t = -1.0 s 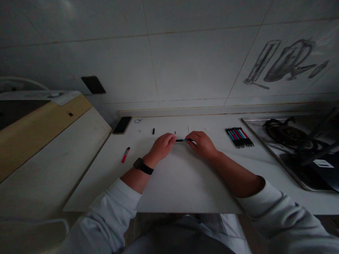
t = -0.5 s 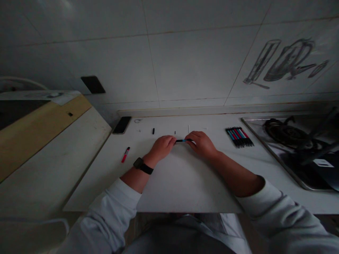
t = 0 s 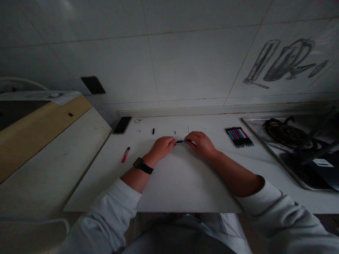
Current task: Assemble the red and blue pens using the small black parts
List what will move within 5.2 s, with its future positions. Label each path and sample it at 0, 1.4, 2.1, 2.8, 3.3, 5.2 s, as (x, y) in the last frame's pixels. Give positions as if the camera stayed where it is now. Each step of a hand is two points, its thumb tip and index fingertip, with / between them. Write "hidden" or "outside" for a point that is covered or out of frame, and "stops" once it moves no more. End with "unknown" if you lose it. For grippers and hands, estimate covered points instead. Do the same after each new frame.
blue pen: (184, 141) (181, 136) (213, 126) (230, 122) (226, 137) hidden
left hand: (176, 140)/(175, 146) (173, 138)/(172, 137) (180, 147)/(180, 147) stops
right hand: (186, 142)/(184, 141) (189, 136)/(190, 132) (219, 117)/(222, 115) (235, 113)/(239, 112) (223, 128)/(222, 127) unknown

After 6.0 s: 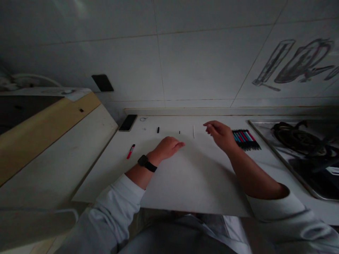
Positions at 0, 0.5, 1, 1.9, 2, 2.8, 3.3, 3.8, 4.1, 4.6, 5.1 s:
red pen barrel: (131, 151) hidden hidden (180, 140) (180, 138) (180, 138) (179, 137) (181, 139) (181, 142) (183, 143) (184, 144)
tiny translucent pen part: hidden (212, 129) (212, 129) (212, 129) (212, 129) (212, 129) (212, 129) (212, 128) (199, 129) (191, 138) hidden
left hand: (184, 143)/(177, 152) (161, 128)/(159, 134) unknown
right hand: (208, 127)/(204, 127) (188, 151)/(186, 153) (189, 151)/(186, 152) (186, 145)/(187, 148) (186, 145)/(186, 148) (184, 145)/(185, 151) (214, 130)/(214, 124) (213, 128)/(212, 127) (201, 131)/(199, 130) (191, 139)/(189, 140) (188, 143)/(187, 142)

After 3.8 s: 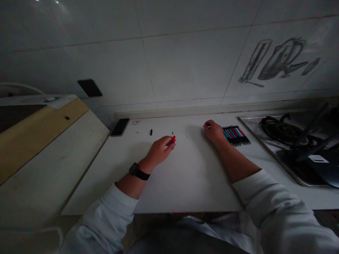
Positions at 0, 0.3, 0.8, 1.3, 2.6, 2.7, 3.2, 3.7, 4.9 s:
red pen barrel: (173, 140) (174, 143) (176, 144) (177, 145) (186, 146) (185, 148) (185, 149) hidden (185, 151)
black pen grip section: (151, 132) (151, 132) (151, 132) (151, 132) (151, 132) (151, 132) (151, 132) (151, 132) (163, 132)
small silver pen tip: (137, 133) (137, 133) (137, 133) (137, 133) (137, 133) (137, 133) hidden hidden (148, 131)
tiny translucent pen part: (204, 127) (191, 129) (183, 139) hidden hidden hidden hidden hidden hidden
left hand: (175, 145)/(175, 143) (175, 145)/(177, 144) (177, 147)/(179, 145) (177, 148)/(179, 146) (176, 148)/(175, 146) (175, 148)/(175, 145) (143, 135)/(140, 127) (138, 136)/(140, 135) (148, 126)/(147, 128)
right hand: (205, 126)/(204, 126) (192, 131)/(191, 129) (183, 140)/(182, 141) (181, 143)/(180, 142) (186, 147)/(184, 148) (185, 150)/(184, 151) (182, 152)/(182, 151) (176, 152)/(173, 150) (169, 133)/(162, 132)

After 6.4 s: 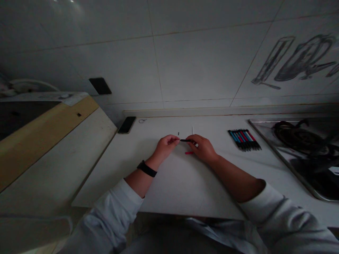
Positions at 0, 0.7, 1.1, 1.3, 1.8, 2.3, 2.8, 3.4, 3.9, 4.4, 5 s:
black pen grip section: (184, 140) (184, 141) (184, 141) (183, 140) (183, 140) (183, 141) (184, 142) (181, 140) (171, 132) (178, 134) (184, 141)
small dark spring: (179, 133) (179, 133) (179, 133) (179, 133) (179, 133) (179, 133) (179, 133) (179, 133) (182, 132) (185, 131) (187, 139)
left hand: (179, 141)/(179, 140) (179, 141)/(179, 144) (179, 142)/(179, 141) (178, 142)/(179, 141) (178, 142)/(179, 141) (179, 142)/(179, 142) (180, 142)/(180, 144) (178, 142)/(178, 143) (170, 134)/(171, 138) (176, 138)/(176, 139) (182, 145)/(181, 144)
right hand: (189, 143)/(186, 141) (188, 143)/(186, 142) (187, 143)/(186, 140) (188, 143)/(186, 140) (188, 143)/(187, 141) (188, 143)/(187, 142) (189, 142)/(187, 143) (190, 140)/(188, 135) (181, 133)/(179, 133) (187, 133)/(184, 130) (188, 138)/(188, 138)

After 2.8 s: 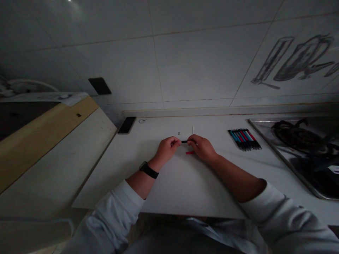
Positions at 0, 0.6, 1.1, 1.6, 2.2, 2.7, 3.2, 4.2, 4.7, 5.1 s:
black pen grip section: (184, 142) (182, 140) (172, 132) (178, 134) (184, 141) (184, 140) (182, 140) (181, 140) (182, 142) (184, 146)
small dark spring: (179, 133) (179, 133) (182, 132) (185, 131) (188, 139) (187, 139) hidden hidden hidden hidden
thin white ink refill: (193, 131) (193, 131) (193, 131) (193, 131) (193, 131) (193, 131) (193, 131) (191, 138) (188, 141) (187, 139)
left hand: (180, 142)/(180, 144) (178, 142)/(179, 143) (170, 134)/(172, 138) (177, 138)/(176, 139) (182, 145)/(181, 144) (182, 144)/(182, 144) (182, 144)/(183, 143) (180, 143)/(181, 141) (181, 144)/(181, 143) (184, 148)/(186, 147)
right hand: (189, 142)/(188, 143) (190, 139)/(188, 135) (181, 133)/(180, 133) (188, 133)/(185, 130) (188, 138)/(189, 138) (188, 138)/(189, 139) (192, 137)/(187, 134) (193, 137)/(191, 138) (189, 141)/(188, 141) (188, 143)/(183, 140)

